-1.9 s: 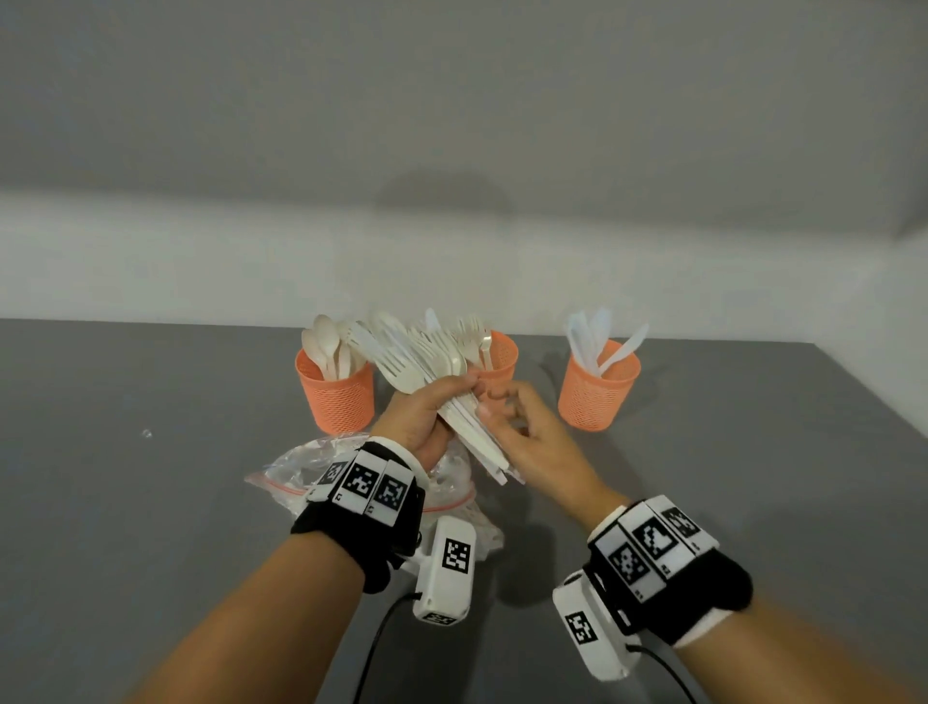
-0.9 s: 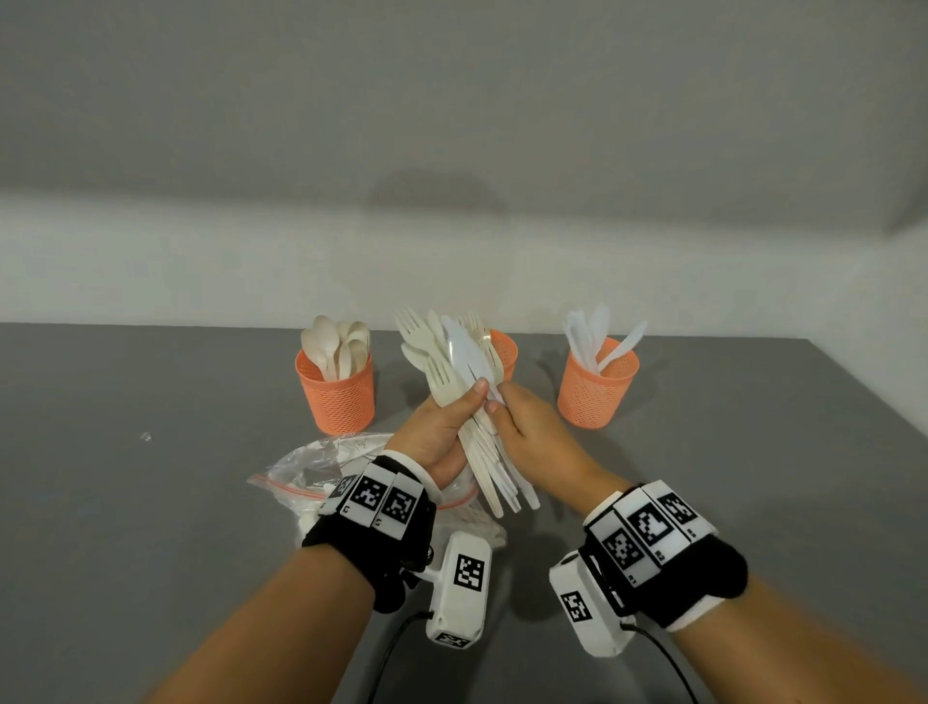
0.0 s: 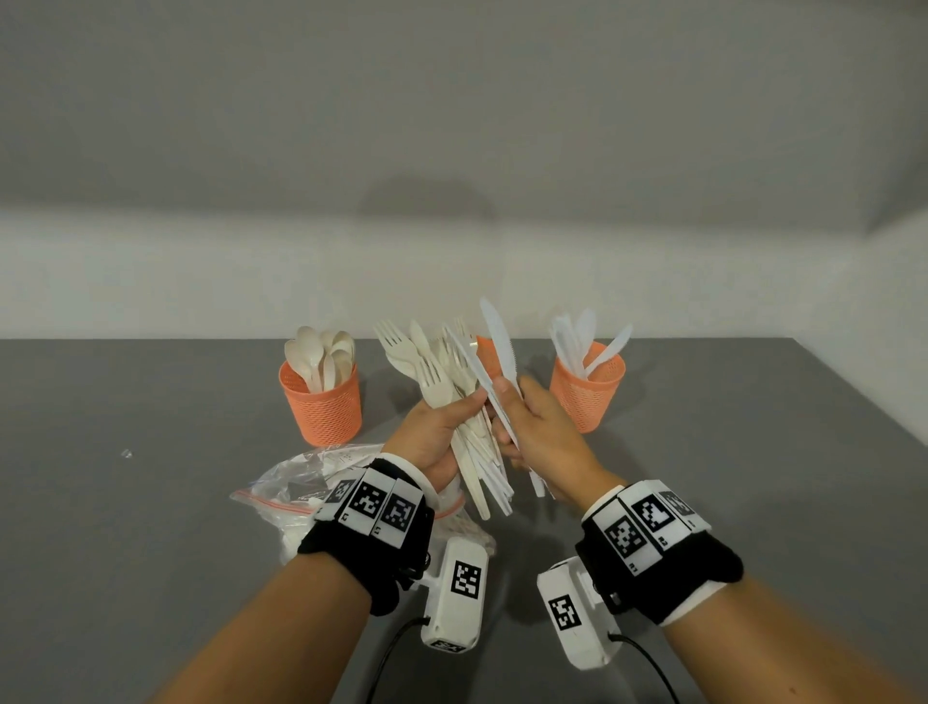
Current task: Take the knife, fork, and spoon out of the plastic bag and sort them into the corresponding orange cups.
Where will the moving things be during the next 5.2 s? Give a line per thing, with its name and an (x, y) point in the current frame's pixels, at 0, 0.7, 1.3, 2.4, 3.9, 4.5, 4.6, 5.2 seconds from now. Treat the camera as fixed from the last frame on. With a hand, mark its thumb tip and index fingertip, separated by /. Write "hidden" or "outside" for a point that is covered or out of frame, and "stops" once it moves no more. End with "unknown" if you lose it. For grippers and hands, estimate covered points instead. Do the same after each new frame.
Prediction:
bunch of white plastic cutlery: (450, 404) (450, 381) (431, 370) (417, 368) (477, 384) (486, 405) (488, 408) (476, 401)
few white plastic knives: (508, 392) (601, 311) hidden hidden hidden hidden hidden hidden
few white plastic knives: hidden hidden (458, 387) (496, 395) hidden hidden hidden hidden
single white plastic knife: hidden hidden hidden hidden (496, 338) (532, 334) (564, 314) hidden
left hand: (488, 391)/(504, 378) (485, 368)/(498, 369) (461, 357)/(470, 349) (437, 343)/(444, 344) (517, 393)/(519, 380) (532, 418)/(523, 415) (526, 423)/(520, 416) (513, 400)/(521, 393)
right hand: (495, 377)/(485, 395) (583, 312)/(581, 310) (471, 412)/(470, 407) (539, 396)/(539, 412) (593, 339)/(601, 307) (546, 290)/(545, 298) (604, 247)/(597, 259) (582, 331)/(585, 313)

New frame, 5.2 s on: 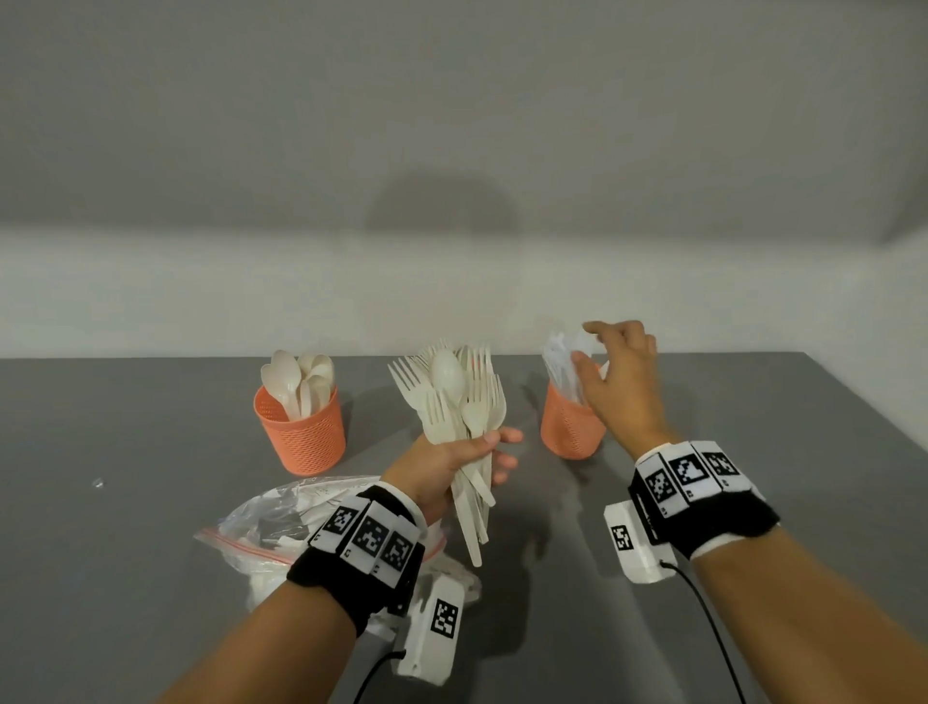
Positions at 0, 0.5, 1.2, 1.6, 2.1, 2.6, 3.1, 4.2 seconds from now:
bunch of white plastic cutlery: (460, 433) (436, 434) (367, 409) (356, 400) (371, 404) (384, 398) (363, 395) hidden
few cream plastic forks: hidden (488, 428) (520, 366) (476, 318) hidden hidden hidden hidden
few cream plastic forks: hidden hidden hidden hidden hidden (412, 402) (476, 314) hidden
left hand: (500, 433)/(509, 424) (472, 426)/(495, 410) (399, 392)/(409, 388) (384, 383)/(397, 382) (411, 391)/(401, 395) (419, 404)/(395, 363) (383, 385)/(399, 383) unknown
right hand: (576, 355)/(580, 335) (466, 397)/(446, 398) (503, 319)/(513, 346) (452, 302)/(462, 300) (464, 301)/(460, 292) (383, 379)/(383, 373) (476, 294)/(472, 269) unknown

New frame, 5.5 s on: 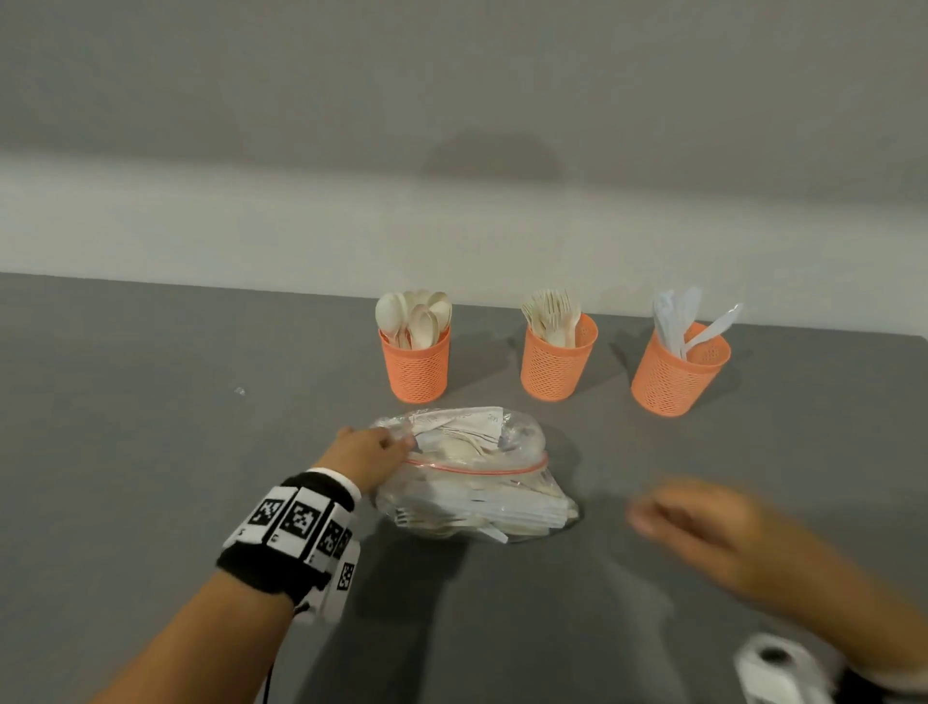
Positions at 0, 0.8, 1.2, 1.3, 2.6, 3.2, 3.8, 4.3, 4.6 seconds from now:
clear plastic zip bag: hidden (460, 485) (458, 492) (457, 492) (451, 498) (455, 465) (456, 447) stops
bunch of white plastic cutlery: hidden (461, 491) (459, 489) (454, 484) (468, 430) (579, 334) (542, 385) (542, 360) (532, 355)

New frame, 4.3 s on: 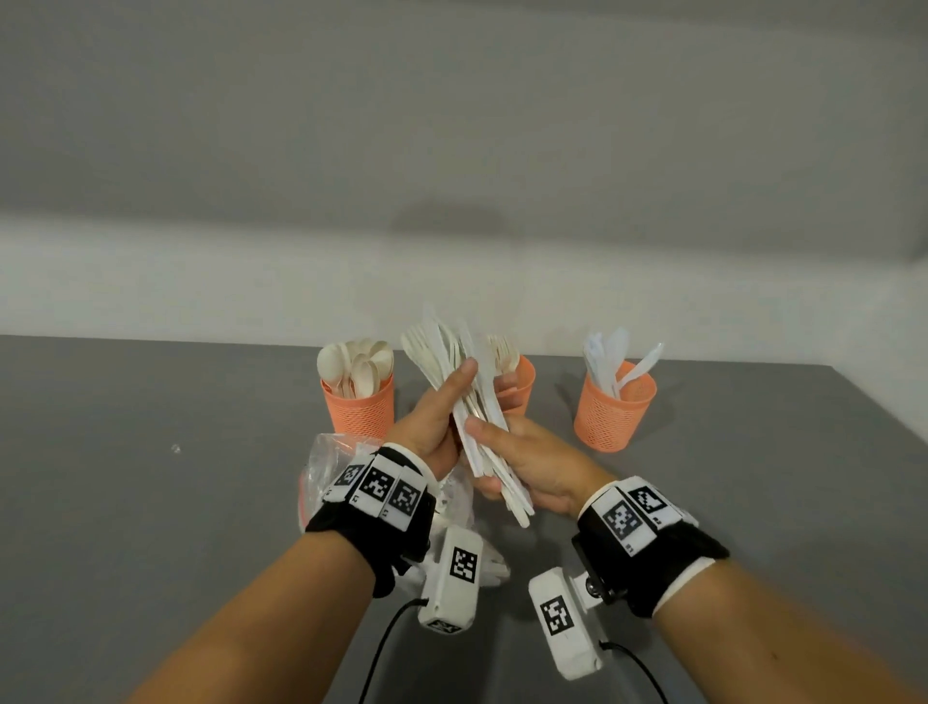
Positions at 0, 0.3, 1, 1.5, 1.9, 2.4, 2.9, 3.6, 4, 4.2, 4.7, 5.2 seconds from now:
bunch of white plastic cutlery: (468, 406) (462, 401) (455, 404) (463, 388) (454, 383) (497, 387) (514, 392) (512, 393) (514, 403) (511, 403) (500, 365) (489, 374)
few white plastic knives: hidden (479, 375) (489, 387) (529, 400) (604, 434) (646, 315) hidden hidden hidden hidden hidden hidden
left hand: (481, 358)/(513, 377) (484, 370)/(497, 381) (484, 377)/(490, 381) (487, 357)/(488, 360) (470, 356)/(471, 364) (528, 358)/(521, 375) (549, 374)/(538, 382) (549, 391)/(542, 386) (552, 411)/(547, 398) (547, 399)/(540, 386) (542, 363)/(536, 353) (515, 362)/(519, 371)
right hand: (459, 415)/(462, 440) (476, 401)/(460, 404) (479, 416)/(482, 420) (528, 420)/(527, 439) (611, 459)/(607, 469) (625, 334)/(627, 329) (631, 338)/(622, 331) (529, 336)/(536, 334) (530, 346)/(524, 347) (545, 349)/(542, 350) (497, 421)/(502, 415) (504, 401)/(524, 418)

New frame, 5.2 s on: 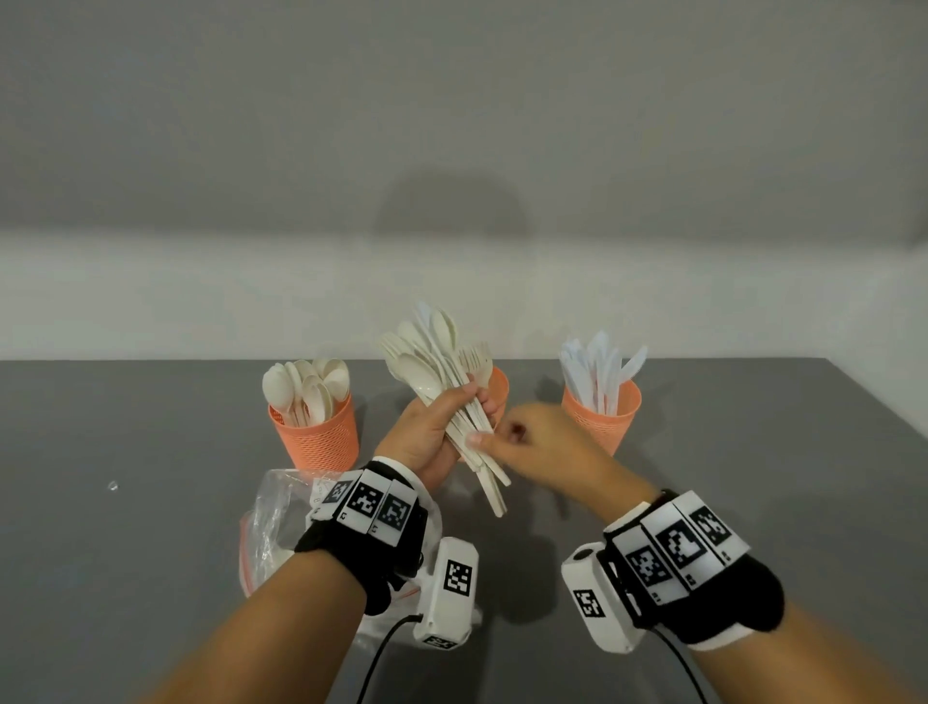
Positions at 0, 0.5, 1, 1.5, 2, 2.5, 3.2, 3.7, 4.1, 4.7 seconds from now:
bunch of white plastic cutlery: (452, 399) (458, 408) (446, 411) (449, 423) (462, 421) (475, 417) (468, 418) (450, 415) stops
pair of white plastic knives: hidden (480, 357) (524, 370) (496, 377) (624, 319) (599, 374) hidden hidden hidden hidden
left hand: (482, 385)/(486, 395) (476, 382)/(501, 375) (469, 405)/(462, 388) (481, 424)/(499, 424) (502, 414)/(499, 415) (502, 376)/(495, 404) (496, 410)/(505, 389) (471, 385)/(488, 379) (450, 372)/(479, 372) (466, 405)/(483, 379)
right hand: (469, 431)/(493, 448) (483, 393)/(489, 406) (523, 413)/(525, 389) (466, 391)/(466, 403) (611, 325)/(602, 318) (615, 350)/(608, 354) (474, 385)/(466, 393) (456, 416)/(465, 400) (465, 427)/(470, 438) (484, 399)/(469, 390)

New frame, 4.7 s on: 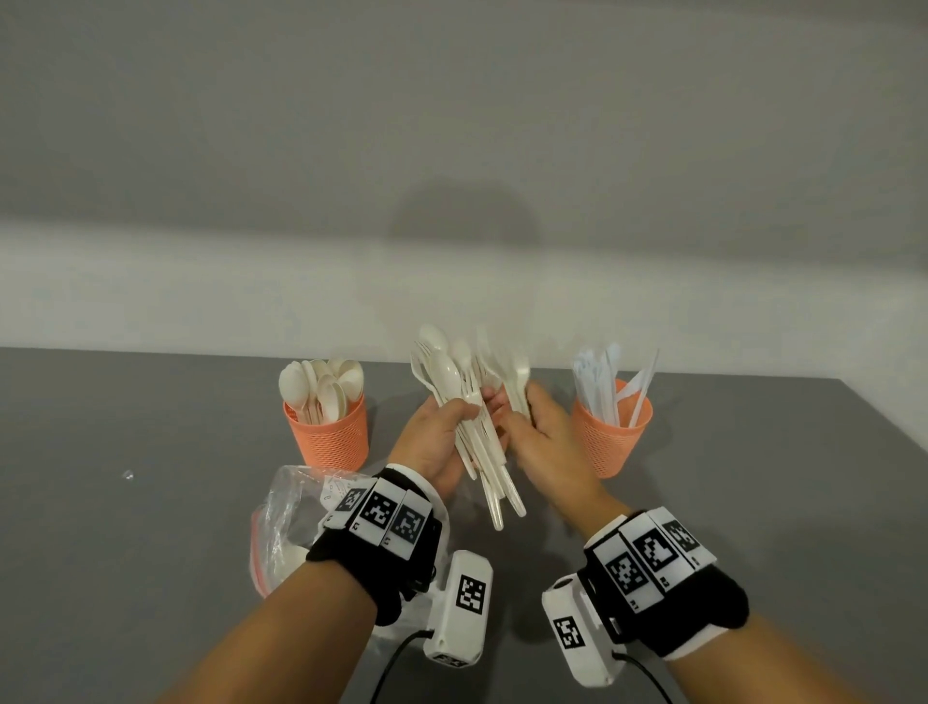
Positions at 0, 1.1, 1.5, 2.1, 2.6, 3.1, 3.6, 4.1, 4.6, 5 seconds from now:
bunch of white plastic cutlery: (467, 418) (418, 408) (395, 390) (386, 391) (370, 392) (410, 382) (429, 378) (430, 405) (397, 386) (398, 386)
few cream plastic forks: (515, 395) (501, 410) (517, 337) hidden hidden hidden hidden hidden hidden hidden
few cream plastic forks: hidden hidden hidden hidden (436, 448) (446, 353) (453, 340) (477, 380) (524, 334) (515, 320)
left hand: (481, 409)/(499, 385) (443, 387)/(445, 386) (421, 379)/(429, 367) (405, 366)/(413, 366) (380, 359)/(378, 366) (446, 392)/(440, 369) (463, 408)/(398, 338) (448, 388)/(468, 385) (406, 375)/(421, 380) (408, 376)/(420, 380)
right hand: (500, 404)/(486, 395) (493, 379)/(478, 378) (497, 336)/(509, 309) (434, 457)/(438, 425) (478, 473)/(445, 473) (408, 388)/(422, 386) (433, 350)/(433, 354) (475, 342)/(458, 345) (526, 314)/(523, 310) (501, 330)/(514, 306)

